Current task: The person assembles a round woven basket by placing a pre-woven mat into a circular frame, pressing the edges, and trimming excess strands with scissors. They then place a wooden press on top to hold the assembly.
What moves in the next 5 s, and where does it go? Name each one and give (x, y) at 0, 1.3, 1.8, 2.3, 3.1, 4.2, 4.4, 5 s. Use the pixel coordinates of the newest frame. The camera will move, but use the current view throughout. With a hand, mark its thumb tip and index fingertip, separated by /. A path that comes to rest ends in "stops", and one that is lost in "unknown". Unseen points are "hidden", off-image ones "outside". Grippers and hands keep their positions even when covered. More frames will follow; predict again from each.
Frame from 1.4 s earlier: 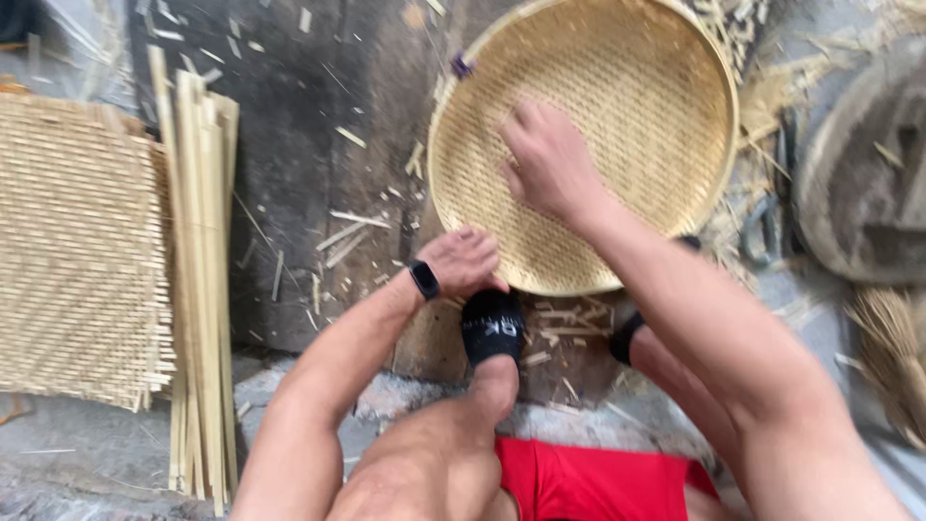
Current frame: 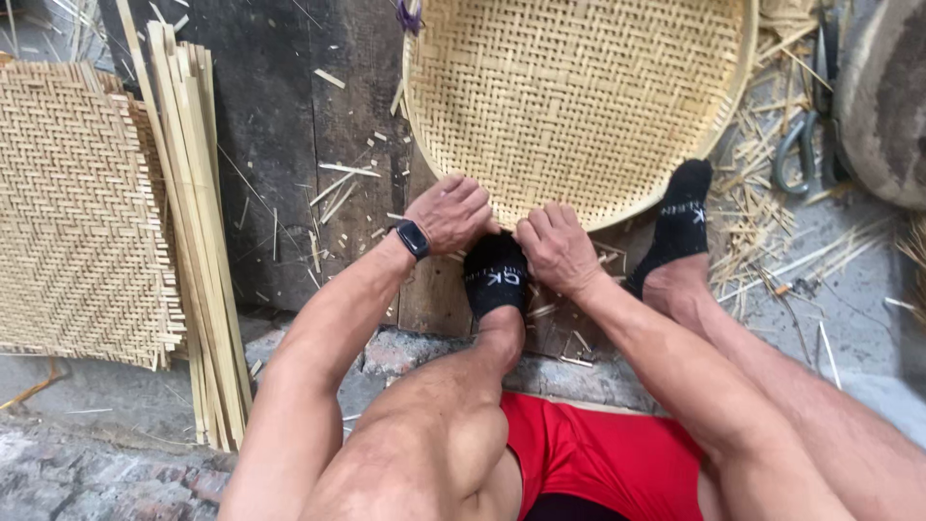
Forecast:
round woven bamboo basket: (576, 80) (569, 120) (568, 113) (573, 113) (574, 120) (578, 105) stops
left hand: (488, 224)/(482, 211) (494, 227)/(488, 220) (481, 221)/(472, 201) (450, 210)/(463, 193) (465, 201)/(463, 191) (451, 188)/(449, 172) (455, 184)/(449, 165) (462, 184)/(455, 184)
right hand: (518, 236)/(528, 230) (543, 239)/(544, 235) (541, 239)/(552, 221) (489, 227)/(490, 217) (489, 227)/(491, 220) (480, 217)/(482, 208) (503, 227)/(504, 221) (507, 228)/(507, 226)

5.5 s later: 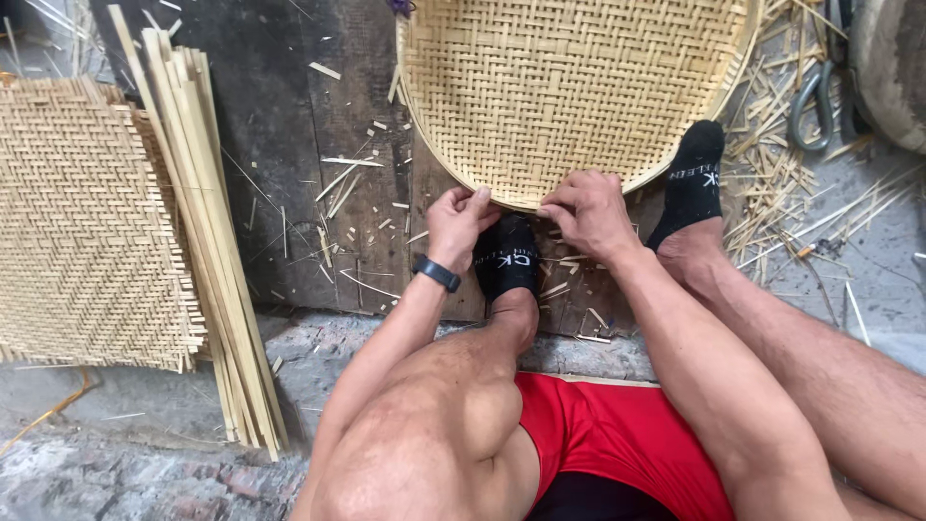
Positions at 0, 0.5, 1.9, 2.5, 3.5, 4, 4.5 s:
round woven bamboo basket: (576, 67) (574, 59) (555, 44) (529, 55) (533, 72) (534, 73) (536, 81)
left hand: (482, 184)/(484, 188) (481, 179)/(476, 184) (492, 166)/(490, 169) (392, 116)/(384, 101) (407, 90)/(363, 77) (423, 29)/outside outside
right hand: (543, 210)/(547, 203) (541, 209)/(554, 194) (585, 169)/(585, 179) (863, 77)/(914, 32) (682, 45)/(708, 50) (681, 48)/(702, 56) (683, 55)/(706, 62)

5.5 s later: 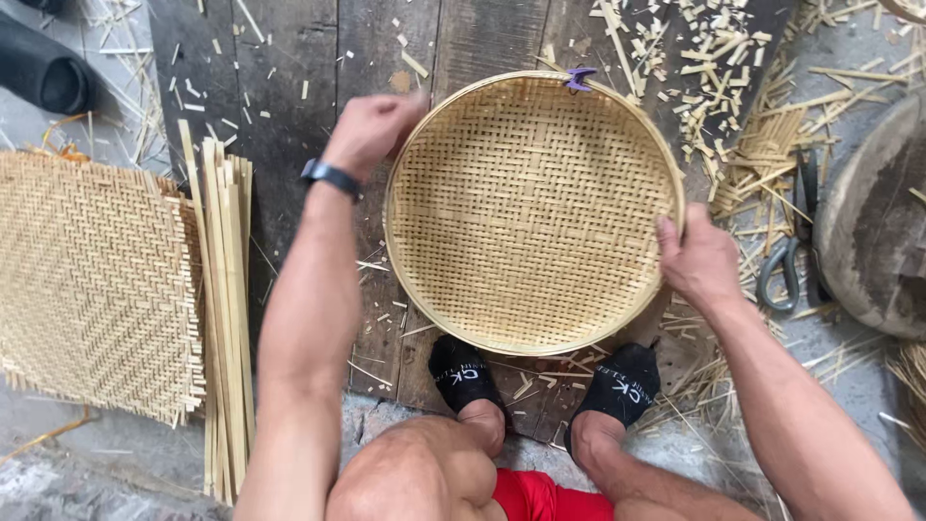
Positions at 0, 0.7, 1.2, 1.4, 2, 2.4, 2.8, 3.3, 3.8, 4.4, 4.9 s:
round woven bamboo basket: (534, 213) (588, 194) (584, 216) (584, 217) (580, 221) (574, 225) (573, 227) (574, 229) (570, 230) (566, 221) (554, 213)
left hand: (429, 111)/(424, 111) (481, 313)/(472, 316) (504, 337)/(500, 329) (511, 340)/(511, 320) (510, 336)/(509, 327) (510, 332)/(509, 326) (503, 329)/(501, 319) (507, 335)/(505, 324) (508, 329)/(507, 321) (488, 310)/(493, 313) (459, 294)/(457, 292)
right hand: (662, 218)/(684, 225) (524, 341)/(526, 322) (544, 348)/(548, 339) (534, 350)/(538, 332) (534, 347)/(530, 333) (530, 342)/(531, 329) (532, 343)/(533, 325) (535, 346)/(535, 334) (532, 340)/(535, 332) (534, 340)/(546, 329) (559, 341)/(574, 323)

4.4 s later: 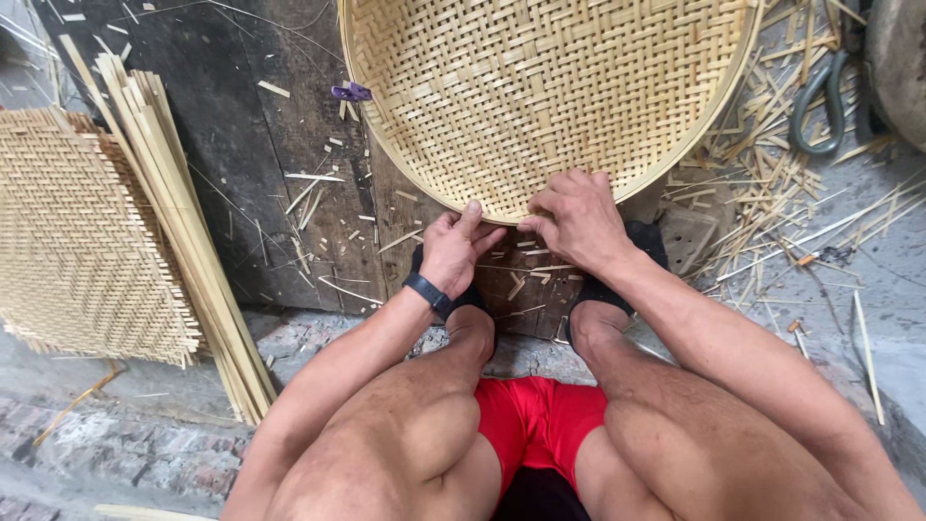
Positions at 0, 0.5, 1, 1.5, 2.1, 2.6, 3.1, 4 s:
round woven bamboo basket: (547, 72) (529, 63) (537, 48) (524, 42) (503, 32) (569, 30) (548, 47) (510, 62)
left hand: (471, 202)/(480, 206) (435, 188)/(435, 188) (453, 182)/(455, 191) (440, 185)/(432, 177) (421, 174)/(393, 153) (457, 189)/(471, 179) (522, 215)/(516, 208) (376, 125)/(352, 115)
right hand: (523, 225)/(536, 212) (549, 221)/(565, 197) (547, 207)/(559, 193) (660, 138)/(673, 117) (607, 185)/(618, 190) (600, 211)/(602, 187) (576, 212)/(588, 201) (681, 109)/(704, 109)

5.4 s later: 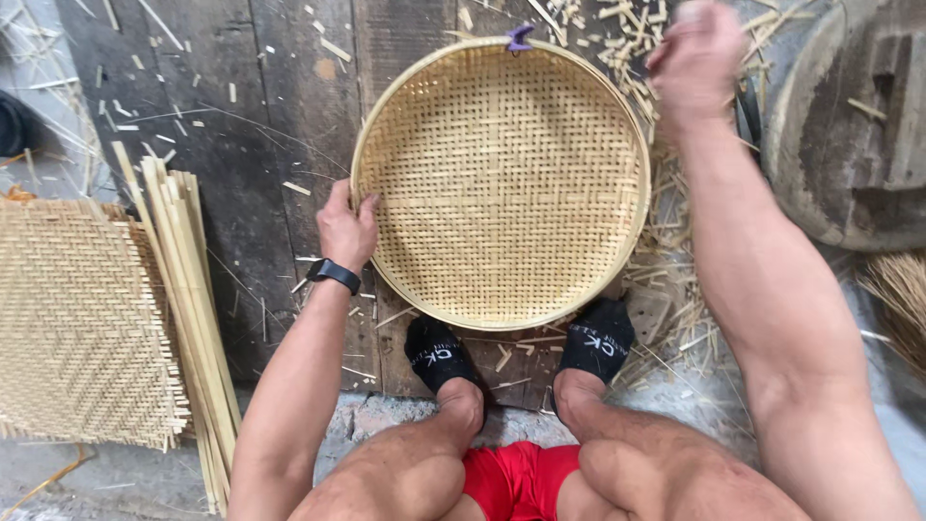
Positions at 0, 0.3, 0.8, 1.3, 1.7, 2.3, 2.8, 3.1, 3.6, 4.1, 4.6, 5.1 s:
round woven bamboo basket: (501, 184) (499, 185) (490, 177) (490, 178) (491, 177) (477, 196) (501, 202) (501, 201) (502, 202) (503, 210) (505, 213) (479, 357)
left hand: (371, 195)/(358, 181) (375, 217)/(331, 191) (300, 414)/(251, 392) (434, 401)/(416, 383) (504, 328)/(526, 290) (529, 302)/(541, 268) (387, 236)/(366, 228) (397, 231)/(376, 239) (371, 154)/(363, 160) (374, 177)/(373, 178) (376, 168)/(369, 160) (499, 281)/(491, 191)
right hand: (673, 6)/(667, 8) (636, 212)/(642, 192) (614, 192)/(627, 188) (573, 250)/(587, 239) (583, 260)/(592, 260) (610, 231)/(627, 221) (620, 198)/(649, 189) (626, 198)/(652, 192) (628, 232)/(643, 225) (630, 219)/(637, 216) (631, 129)/(623, 128) (603, 269)/(597, 215)

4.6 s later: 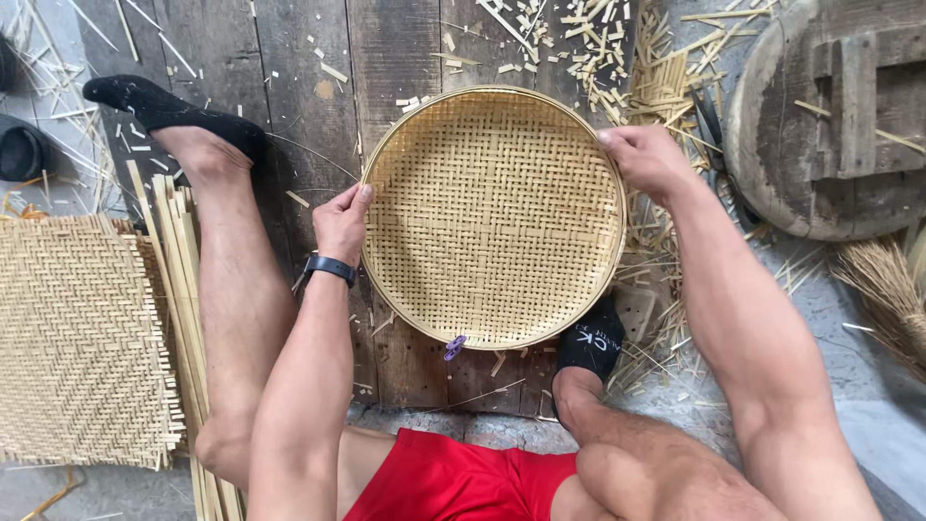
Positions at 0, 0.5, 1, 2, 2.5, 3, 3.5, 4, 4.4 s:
round woven bamboo basket: (492, 217) (451, 266) (492, 317) (470, 243) (468, 246) (469, 248) (469, 243) (472, 209) (475, 206)
purple plastic clip: (454, 346) (454, 346) (454, 346) (612, 230) (807, 168) (774, 170) stops
left hand: (371, 182)/(364, 177) (475, 236)/(462, 148) (380, 243)/(397, 222) (338, 209)/(340, 203) (504, 170)/(498, 120) (534, 150)/(541, 156) (371, 232)/(319, 210) (379, 240)/(354, 240) (382, 232)/(358, 234)
right hand: (603, 139)/(597, 139) (563, 215)/(555, 171) (576, 262)/(598, 208) (605, 226)/(620, 221) (776, 167)/(808, 157) (579, 214)/(584, 211) (587, 273)/(595, 269) (593, 209)/(614, 219) (596, 198)/(617, 210)

